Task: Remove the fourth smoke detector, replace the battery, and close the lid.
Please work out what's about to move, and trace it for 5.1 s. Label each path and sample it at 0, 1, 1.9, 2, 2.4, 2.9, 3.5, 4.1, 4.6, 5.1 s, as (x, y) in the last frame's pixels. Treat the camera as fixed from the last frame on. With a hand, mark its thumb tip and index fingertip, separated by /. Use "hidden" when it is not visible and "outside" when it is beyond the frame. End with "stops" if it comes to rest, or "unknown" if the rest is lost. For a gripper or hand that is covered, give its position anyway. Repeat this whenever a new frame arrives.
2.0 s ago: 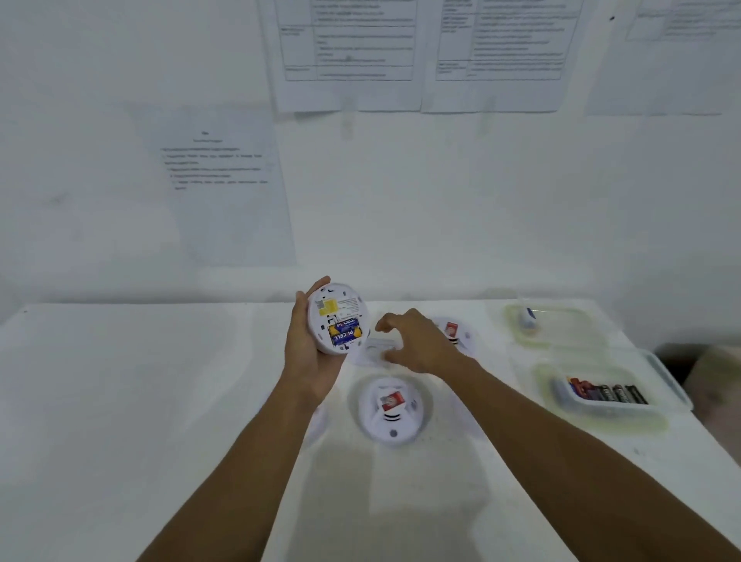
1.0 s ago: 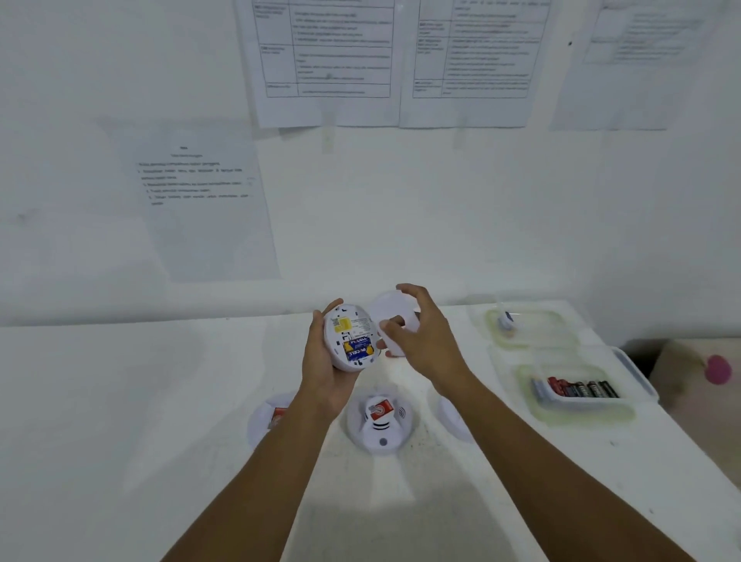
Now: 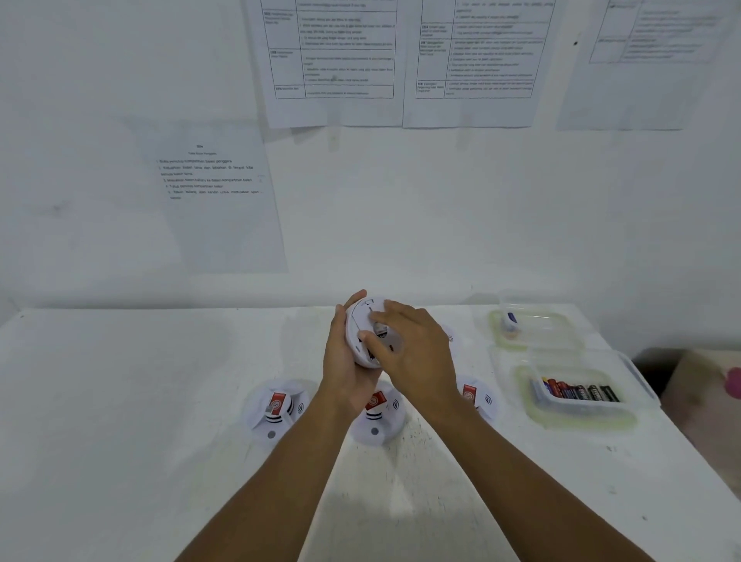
round white smoke detector: (370, 331) (378, 326) (390, 331) (390, 330) (390, 332) (386, 332) stops
left hand: (347, 308)/(370, 297) (351, 293)/(364, 283) (377, 334)/(373, 310) (377, 334)/(373, 311) (376, 336)/(371, 313) (373, 336)/(369, 312) (370, 339)/(368, 314) (369, 337)/(369, 314) (369, 336)/(369, 313) (371, 342)/(368, 315)
right hand: (364, 332)/(372, 313) (399, 311)/(402, 286) (388, 349)/(406, 311) (388, 347)/(406, 312) (388, 347)/(406, 312) (391, 346)/(403, 313) (398, 340)/(398, 316) stops

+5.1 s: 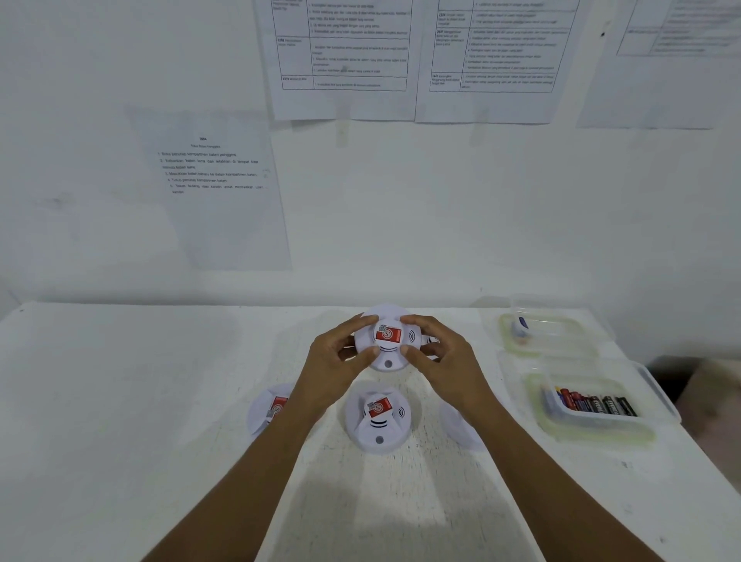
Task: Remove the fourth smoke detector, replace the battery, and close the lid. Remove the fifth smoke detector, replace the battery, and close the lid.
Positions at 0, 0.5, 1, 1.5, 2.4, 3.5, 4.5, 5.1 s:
round white smoke detector: (388, 338) (387, 338) (381, 336) (374, 337) (334, 344) (329, 340) stops
round white smoke detector: (441, 344) (441, 344) (441, 344) (441, 344) (441, 344) (439, 339) (411, 319) (387, 329)
white plastic detector cover: hidden hidden hidden hidden hidden hidden (437, 310) (446, 351)
black AA battery: hidden hidden hidden hidden hidden hidden (419, 324) (395, 335)
black AA battery: hidden hidden hidden hidden hidden hidden (417, 335) (393, 345)
left hand: (377, 348)/(376, 318) (377, 350)/(373, 318) (372, 347)/(366, 316) (365, 346)/(360, 316) (326, 343)/(325, 326) (454, 358)/(443, 321) (392, 296)/(406, 284) (371, 309)/(386, 296)
right hand: (403, 344)/(401, 320) (398, 350)/(403, 320) (390, 349)/(397, 318) (382, 348)/(389, 317) (340, 347)/(340, 326) (472, 339)/(456, 321) (440, 323)/(438, 319) (460, 335)/(452, 331)

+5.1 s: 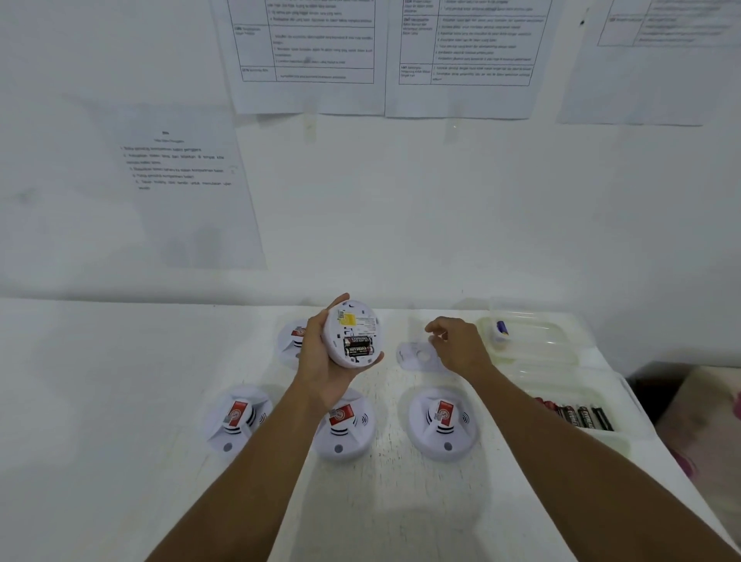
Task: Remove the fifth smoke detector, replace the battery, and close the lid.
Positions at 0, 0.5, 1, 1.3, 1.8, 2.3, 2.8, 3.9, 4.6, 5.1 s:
round white smoke detector: (352, 334) (372, 341) (355, 346) (346, 348) (443, 363) (491, 376) (501, 366) (506, 364) (478, 336) (458, 330)
black AA battery: (358, 341) (382, 349) (359, 358) (346, 366) (552, 395) (611, 419) stops
black AA battery: (359, 350) (385, 359) (365, 368) (398, 377) (457, 393) (512, 404) (523, 392) (597, 413) stops
left hand: (336, 312)/(354, 299) (351, 322)/(371, 301) (328, 328)/(350, 307) (316, 327)/(339, 306) (428, 344)/(449, 324) (482, 359)/(497, 339) (494, 344)/(504, 325) (497, 342)/(512, 326) (472, 311)/(479, 298) (444, 304)/(455, 294)
right hand: (435, 338)/(427, 334) (371, 356)/(389, 324) (348, 365)/(371, 342) (343, 370)/(342, 356) (549, 376)/(552, 379) (598, 387)/(589, 394) (542, 402)/(539, 400) (588, 392)/(600, 398) (533, 324)/(531, 323) (506, 334)/(504, 325)

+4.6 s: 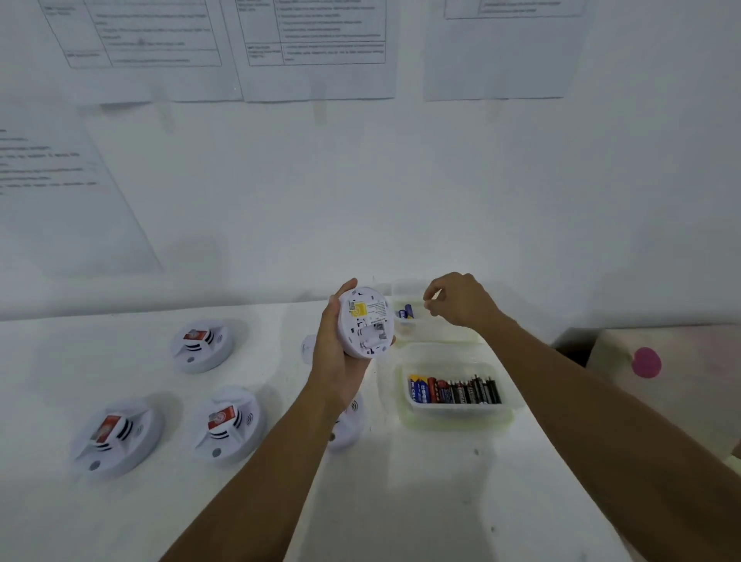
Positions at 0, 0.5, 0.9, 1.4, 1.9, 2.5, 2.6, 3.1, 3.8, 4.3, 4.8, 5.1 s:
round white smoke detector: (366, 322) (353, 316) (355, 313) (343, 318) (341, 319) (342, 310) (341, 312) (344, 311) (353, 314) (344, 331) (251, 321) (241, 324)
blue and yellow AA battery: (410, 311) (412, 310) (412, 286) (368, 329) (349, 339) (351, 328) (349, 330) (352, 328) (360, 333) (354, 347) (263, 339) (253, 343)
blue and yellow AA battery: (402, 314) (402, 314) (402, 314) (402, 314) (402, 314) (402, 314) (402, 314) (403, 311) (362, 321) (350, 340) (257, 330) (246, 334)
left hand: (344, 298)/(360, 284) (328, 293)/(345, 282) (331, 289)/(350, 276) (317, 294)/(341, 278) (308, 299)/(335, 282) (315, 288)/(339, 275) (313, 290)/(337, 277) (317, 289)/(341, 276) (326, 290)/(349, 277) (319, 306)/(343, 288) (216, 301)/(246, 285) (208, 303)/(237, 289)
right hand: (428, 305)/(427, 304) (410, 317)/(409, 308) (413, 288)/(407, 279) (368, 330)/(380, 321) (363, 343)/(359, 336) (382, 314)/(372, 306) (406, 297)/(398, 290) (402, 315)/(402, 313) (369, 326)/(377, 324) (331, 348)/(361, 310) (314, 342)/(320, 316) (317, 364)/(307, 323)

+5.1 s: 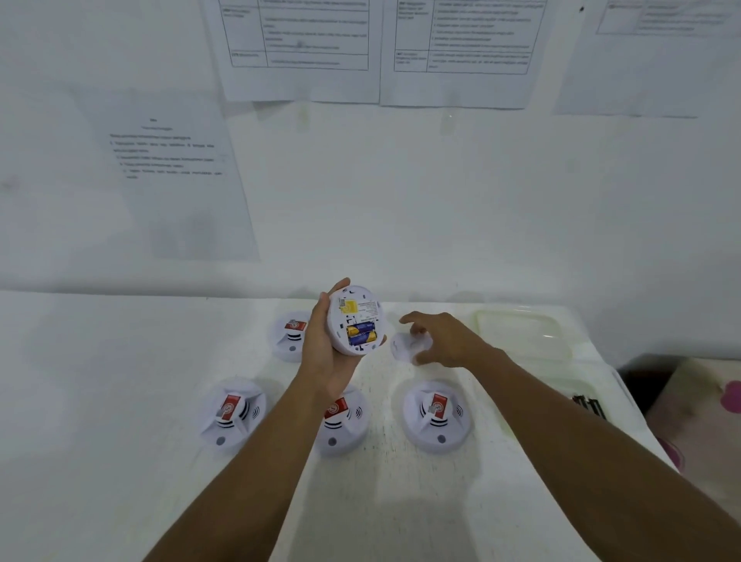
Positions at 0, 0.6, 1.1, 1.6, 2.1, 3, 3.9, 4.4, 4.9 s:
round white smoke detector: (355, 320) (370, 322) (411, 334) (414, 343) (418, 345) (434, 343) stops
white plastic detector cover: (411, 344) (443, 317) (420, 332) (422, 342) hidden hidden hidden hidden hidden
blue and yellow AA battery: (361, 329) (376, 331) hidden hidden hidden hidden hidden hidden hidden
left hand: (329, 297)/(351, 285) (344, 300)/(366, 290) (386, 306)/(410, 297) (393, 316)/(412, 302) (395, 304)/(426, 295) (421, 345)/(414, 316) (417, 339)/(413, 314) stops
right hand: (413, 365)/(401, 323) (434, 310)/(447, 281) (405, 325)/(434, 296) (408, 341)/(416, 320) (422, 327)/(434, 311) (436, 366)/(454, 324) (431, 359)/(445, 318) (430, 357)/(446, 317) (438, 351)/(447, 317)

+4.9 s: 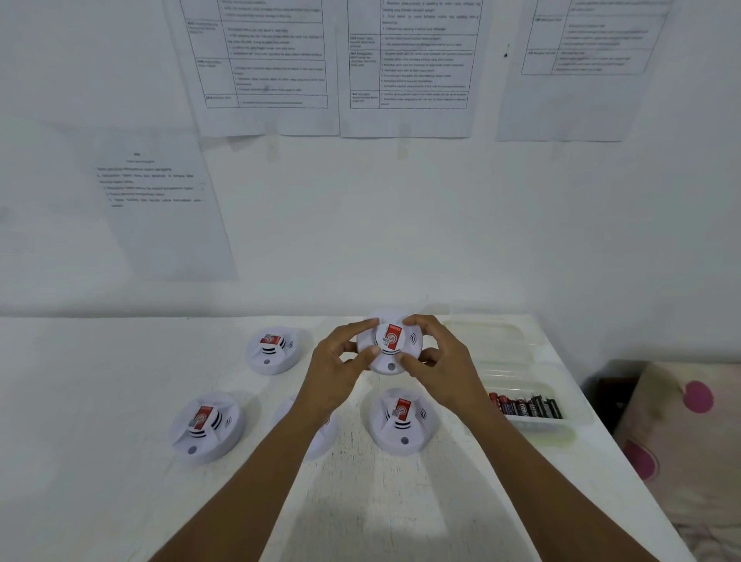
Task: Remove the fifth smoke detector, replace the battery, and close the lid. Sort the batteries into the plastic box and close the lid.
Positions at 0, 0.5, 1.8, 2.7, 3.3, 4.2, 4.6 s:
round white smoke detector: (389, 344) (387, 345) (388, 345) (386, 343) (377, 341) (365, 347) (365, 347)
left hand: (376, 343)/(374, 320) (374, 346)/(373, 323) (374, 347)/(373, 324) (373, 344)/(372, 322) (368, 348)/(368, 319) (358, 337)/(351, 313) (461, 383)/(451, 338)
right hand: (397, 355)/(404, 323) (405, 352)/(404, 327) (405, 353)/(403, 327) (403, 349)/(400, 324) (386, 351)/(389, 324) (377, 341)/(376, 326) (498, 348)/(489, 341)

